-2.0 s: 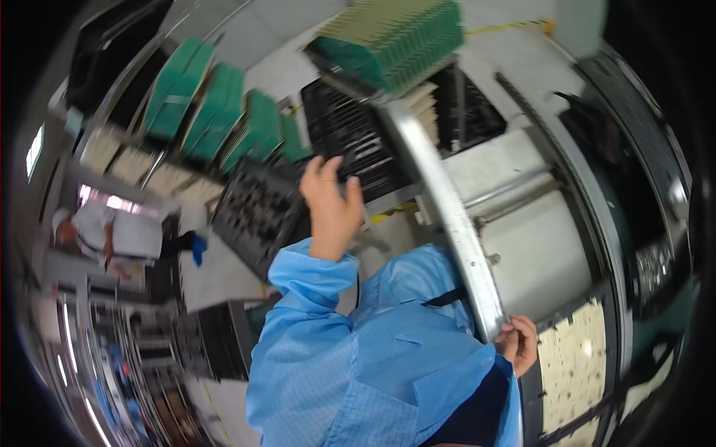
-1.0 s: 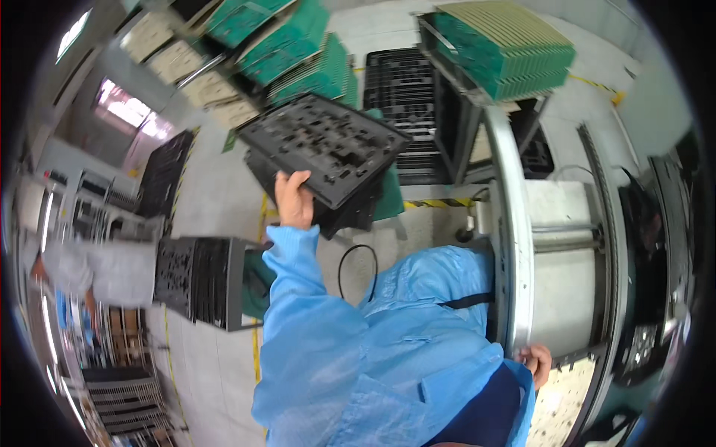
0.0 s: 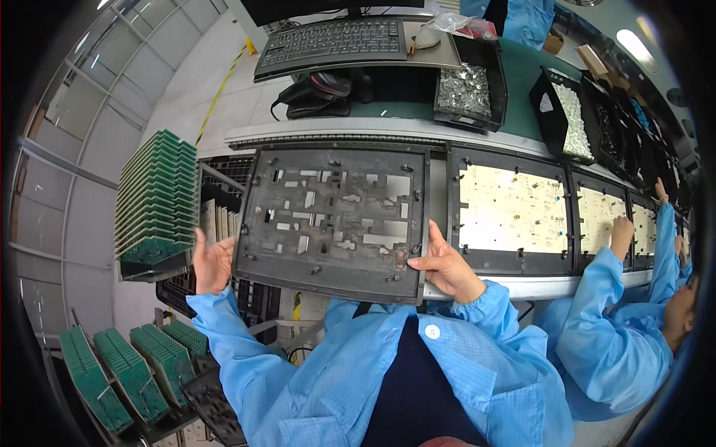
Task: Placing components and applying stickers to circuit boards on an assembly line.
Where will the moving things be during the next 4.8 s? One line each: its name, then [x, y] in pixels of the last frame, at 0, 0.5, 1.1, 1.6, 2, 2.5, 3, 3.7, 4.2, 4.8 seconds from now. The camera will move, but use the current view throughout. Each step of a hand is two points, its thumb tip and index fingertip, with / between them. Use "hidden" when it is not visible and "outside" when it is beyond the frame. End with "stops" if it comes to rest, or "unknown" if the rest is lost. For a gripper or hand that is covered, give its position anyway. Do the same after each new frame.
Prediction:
black board carrier tray: [332, 220] [346, 194] [369, 182] [386, 185] stops
cream and green circuit board: hidden hidden hidden [154, 239] [155, 237] [124, 263] [195, 187] [286, 169] [290, 174] [291, 177]
left hand: [196, 228]/[244, 236] [239, 209]/[256, 217] [274, 216]/[278, 222] [146, 236]/[133, 255] [161, 233]/[136, 243] [144, 277]/[117, 294] [162, 261]/[149, 249] [221, 220]/[215, 197] [224, 218]/[222, 196] [225, 218]/[222, 196]
right hand: [412, 264]/[415, 213] [408, 238]/[413, 203] [441, 221]/[461, 191] [472, 223]/[487, 202] [467, 225]/[475, 209] [463, 223]/[466, 210] [493, 249]/[498, 240] [510, 266]/[516, 268] [552, 223]/[552, 224] [547, 209]/[546, 211]

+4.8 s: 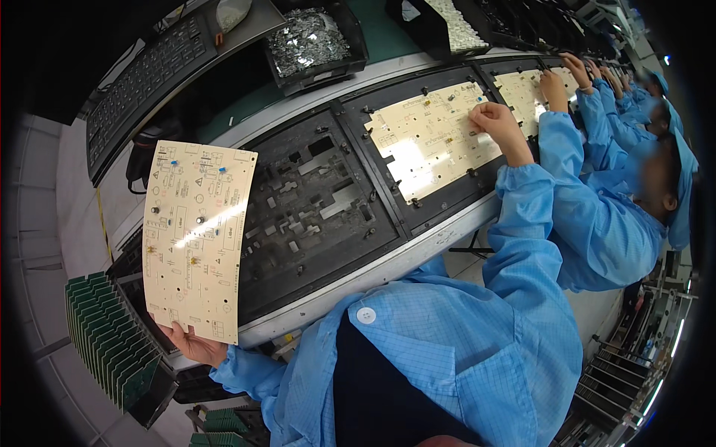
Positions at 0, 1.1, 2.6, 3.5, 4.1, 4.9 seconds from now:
cream and green circuit board: [197, 240] [229, 232] [287, 211] [286, 206] [288, 211] [287, 213]
left hand: [172, 326]/[154, 307] [180, 314]/[161, 290] [217, 242]/[191, 213] [281, 262]/[249, 223] [275, 267]/[240, 229] [302, 278]/[297, 274]
right hand: [468, 114]/[468, 116] [376, 127]/[365, 129] [357, 163]/[346, 158] [354, 176]/[330, 163] [374, 159]/[357, 144] [374, 185]/[369, 170]

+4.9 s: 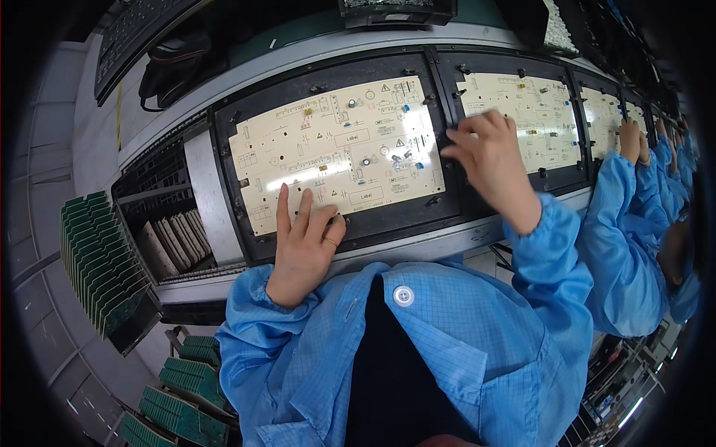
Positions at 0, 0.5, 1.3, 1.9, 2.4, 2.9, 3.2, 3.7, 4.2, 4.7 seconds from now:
left hand: [339, 230]/[335, 224] [328, 218]/[340, 203] [260, 232]/[265, 221] [265, 208]/[256, 191] [246, 142]/[242, 130] [249, 123]/[248, 118] [274, 106]/[275, 93] [324, 98]/[330, 90] [233, 160]/[217, 137] [228, 174]/[219, 159]
right hand: [450, 150]/[450, 132] [450, 169]/[448, 157] [444, 182]/[448, 175] [471, 175]/[470, 164] [493, 176]/[490, 164] [431, 73]/[436, 62] [425, 80]/[435, 78] [439, 102]/[435, 96] [424, 13]/[416, 1] outside

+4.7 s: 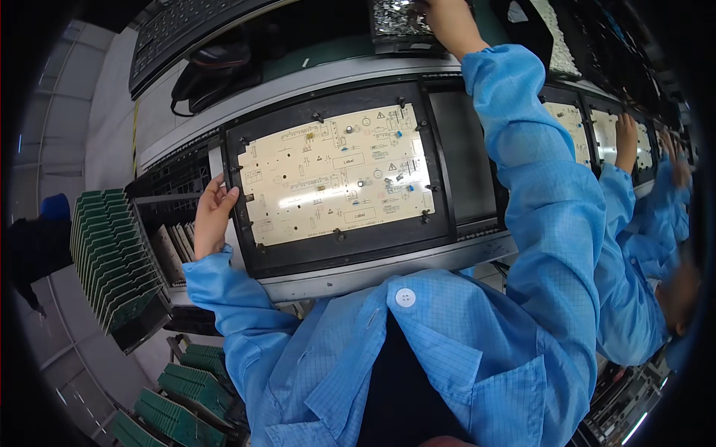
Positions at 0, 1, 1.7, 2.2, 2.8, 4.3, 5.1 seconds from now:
left hand: [235, 188]/[228, 173] [357, 163]/[354, 152] [379, 122]/[379, 117] [385, 112]/[380, 110] [393, 109]/[388, 102] [367, 114]/[366, 110] [390, 109]/[387, 108]
right hand: [426, 10]/[420, 5] [419, 123]/[416, 124] [455, 132]/[444, 130] [478, 131]/[466, 127] [466, 132]/[459, 123] [422, 127]/[423, 112] [434, 116]/[439, 114]

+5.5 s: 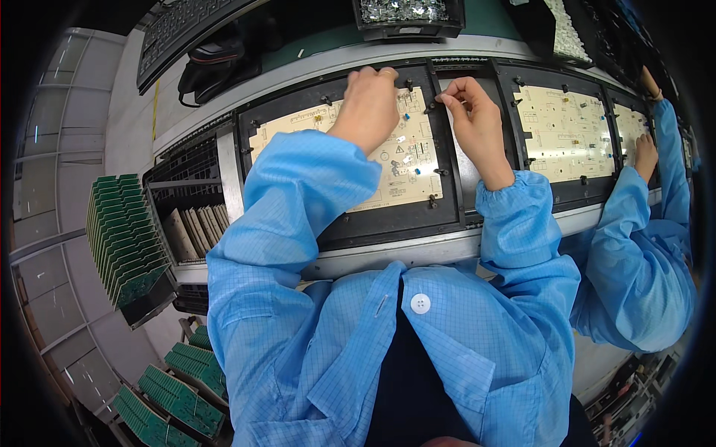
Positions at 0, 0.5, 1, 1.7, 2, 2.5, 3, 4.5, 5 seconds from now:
left hand: [387, 98]/[390, 80] [377, 113]/[379, 95] [363, 46]/[410, 16] [397, 159]/[402, 151] [397, 162]/[401, 155] [377, 147]/[380, 144] [406, 149]/[409, 141] [417, 149]/[417, 144] [403, 136]/[401, 130]
right hand: [445, 98]/[447, 96] [434, 90]/[433, 89] [368, 170]/[365, 174] [429, 91]/[428, 86] [430, 89]/[432, 77] [428, 106]/[427, 95] [458, 116]/[453, 110] [456, 122]/[455, 116] [440, 141]/[441, 133]

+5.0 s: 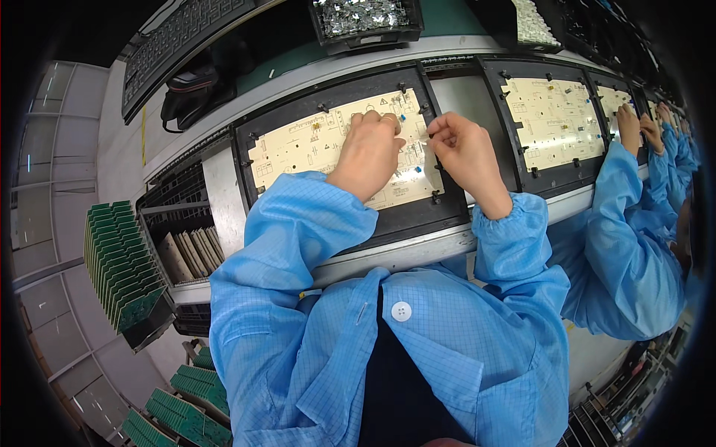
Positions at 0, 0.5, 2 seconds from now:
left hand: [396, 139]/[394, 133] [381, 139]/[385, 133] [399, 150]/[400, 143]
right hand: [433, 140]/[434, 133] [430, 139]/[432, 130] [434, 164]/[433, 158]

